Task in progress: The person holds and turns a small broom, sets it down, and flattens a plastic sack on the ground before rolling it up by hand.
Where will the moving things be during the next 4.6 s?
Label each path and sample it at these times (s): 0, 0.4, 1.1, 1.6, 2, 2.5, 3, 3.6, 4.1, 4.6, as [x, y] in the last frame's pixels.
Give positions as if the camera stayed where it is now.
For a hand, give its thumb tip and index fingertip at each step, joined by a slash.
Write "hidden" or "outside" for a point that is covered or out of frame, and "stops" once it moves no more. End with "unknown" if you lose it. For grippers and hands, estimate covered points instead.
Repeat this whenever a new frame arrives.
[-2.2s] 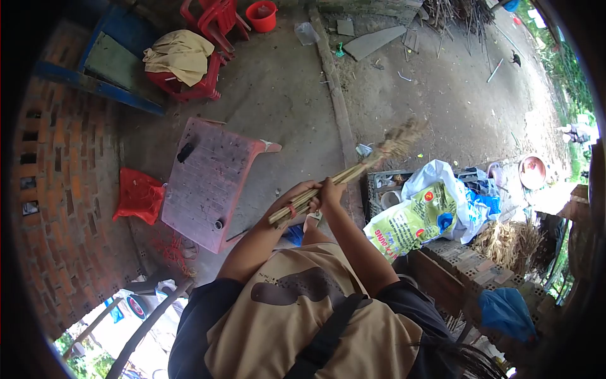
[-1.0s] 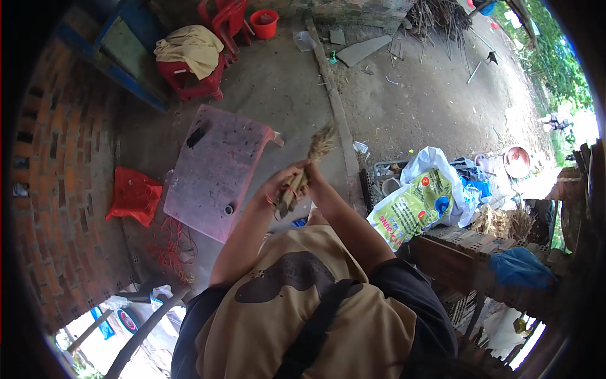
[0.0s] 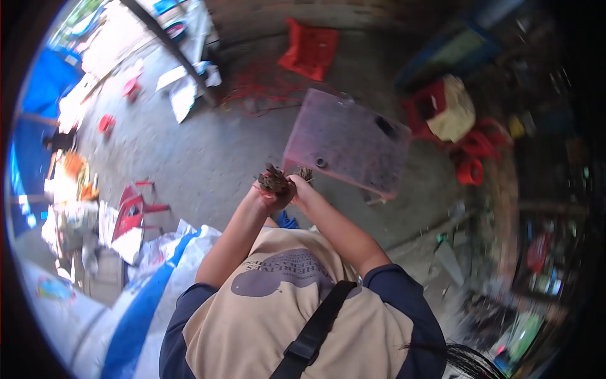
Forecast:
small straw broom: [278, 182] [189, 171] [131, 146] [130, 99] [94, 104] [104, 84] [94, 61] [111, 41] [103, 39] [112, 19]
left hand: [277, 170]/[280, 171] [181, 161]/[188, 158] [127, 148]/[129, 146] [118, 98]/[118, 97] [88, 101]/[88, 100] [98, 83]/[99, 84] [92, 62]/[93, 62] [109, 42]/[109, 43] [102, 39]/[103, 39] [109, 19]/[110, 19]
right hand: [292, 162]/[279, 163] [196, 153]/[184, 154] [134, 149]/[135, 154] [136, 104]/[134, 109] [97, 106]/[94, 110] [107, 88]/[106, 91] [95, 64]/[93, 66] [111, 43]/[110, 45] [103, 41]/[103, 43] [111, 22]/[111, 24]

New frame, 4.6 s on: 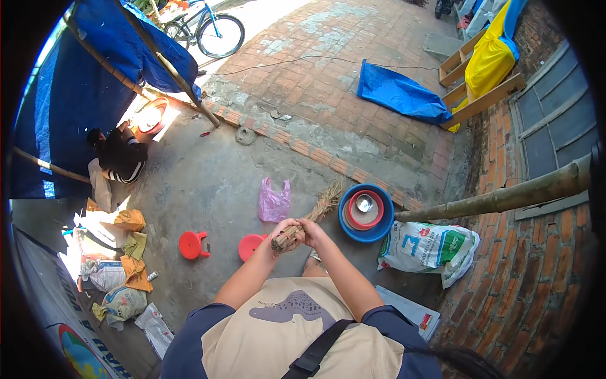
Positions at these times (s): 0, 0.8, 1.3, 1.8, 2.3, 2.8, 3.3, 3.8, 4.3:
small straw broom: [305, 222] [320, 192] [309, 190] [316, 228] [338, 271] [368, 302] [367, 330] [360, 313] [355, 302]
left hand: [298, 223]/[301, 228] [315, 196]/[318, 200] [317, 201]/[318, 207] [321, 226]/[321, 233] [344, 279]/[343, 284] [375, 300]/[373, 303] [371, 334]/[367, 337] [367, 313]/[364, 318] [358, 309]/[354, 314]
right hand: [298, 219]/[293, 223] [312, 193]/[305, 197] [310, 198]/[304, 202] [317, 224]/[309, 222] [340, 268]/[334, 264] [369, 291]/[365, 291] [368, 327]/[363, 323] [364, 305]/[360, 303] [354, 299]/[348, 295]

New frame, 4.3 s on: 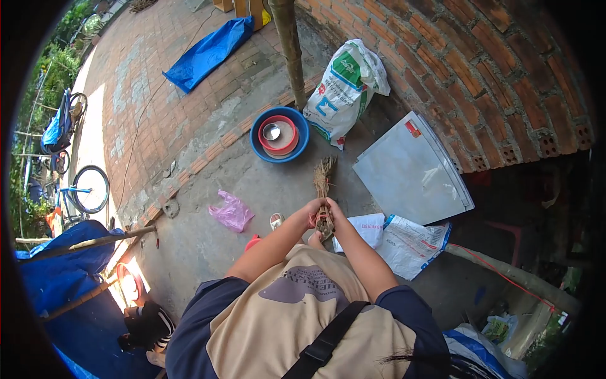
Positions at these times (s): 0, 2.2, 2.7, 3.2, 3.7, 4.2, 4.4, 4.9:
small straw broom: [323, 199] hidden [383, 56] [404, 78] [396, 100] [382, 116] stops

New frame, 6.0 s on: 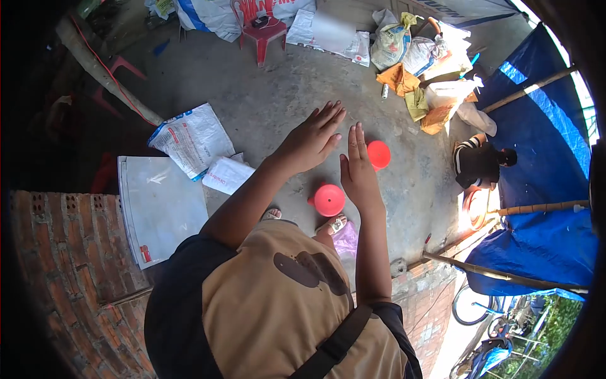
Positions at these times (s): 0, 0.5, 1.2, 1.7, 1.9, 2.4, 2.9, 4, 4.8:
left hand: [338, 136]/[343, 111] [355, 166]/[345, 142] [273, 155]/[250, 133] [248, 162]/[213, 154] [274, 144]/[237, 142] [332, 115]/[304, 116] unknown
right hand: [346, 156]/[355, 129] [386, 157]/[386, 131] [325, 152]/[315, 133] [279, 133]/[252, 117] [292, 111]/[262, 95] [332, 89]/[304, 78] [298, 99]/[270, 87] [197, 123]/[179, 117] [242, 204]/[240, 199]

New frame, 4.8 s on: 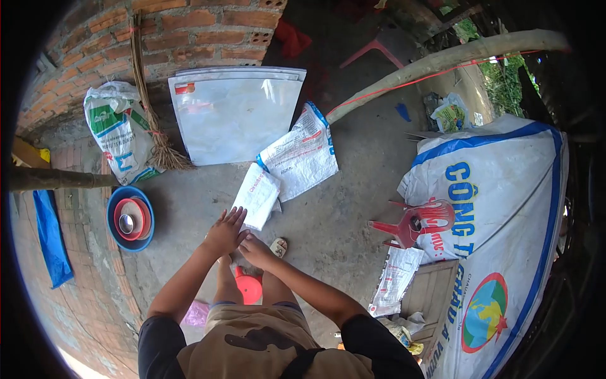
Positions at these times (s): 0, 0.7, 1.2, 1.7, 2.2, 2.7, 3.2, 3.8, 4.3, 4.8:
white plastic sack with red print: [256, 196] [256, 196] [256, 196] [256, 196] [256, 196] [256, 196] [256, 193] [260, 203] [251, 216] [231, 212]
left hand: [247, 233]/[244, 210] [251, 216]/[249, 202] [249, 196]/[250, 183] [271, 206]/[274, 194] [266, 229]/[266, 213] [256, 246]/[253, 234] [245, 261]/[241, 251] [249, 264]/[244, 250] [227, 251]/[224, 245] [230, 266]/[231, 260]
right hand: [244, 247]/[248, 240] [268, 212]/[271, 206] [264, 198]/[270, 186] unknown

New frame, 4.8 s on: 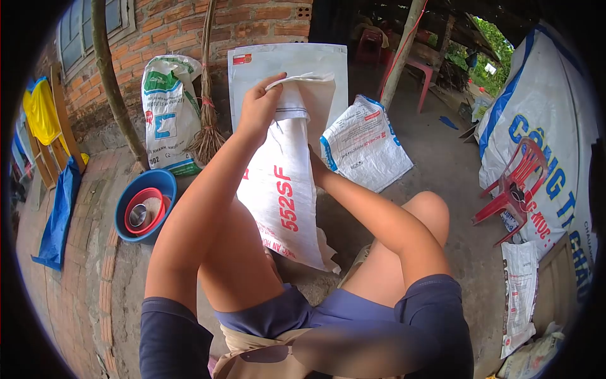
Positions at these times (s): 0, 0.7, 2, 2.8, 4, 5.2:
white plastic sack with red print: [289, 175] [315, 156] [328, 161] [325, 132] [328, 125] [328, 89]
left hand: [280, 89]/[285, 78] [333, 118]/[310, 100] [327, 132]/[322, 127] [311, 144]/[309, 146] [269, 107]/[271, 116] [277, 67]/[278, 57]
right hand: [285, 169]/[291, 146] [331, 80]/[330, 90] [339, 112]/[333, 105] [365, 74]/[360, 75] [383, 84]/[374, 83] [386, 70]/[387, 55]

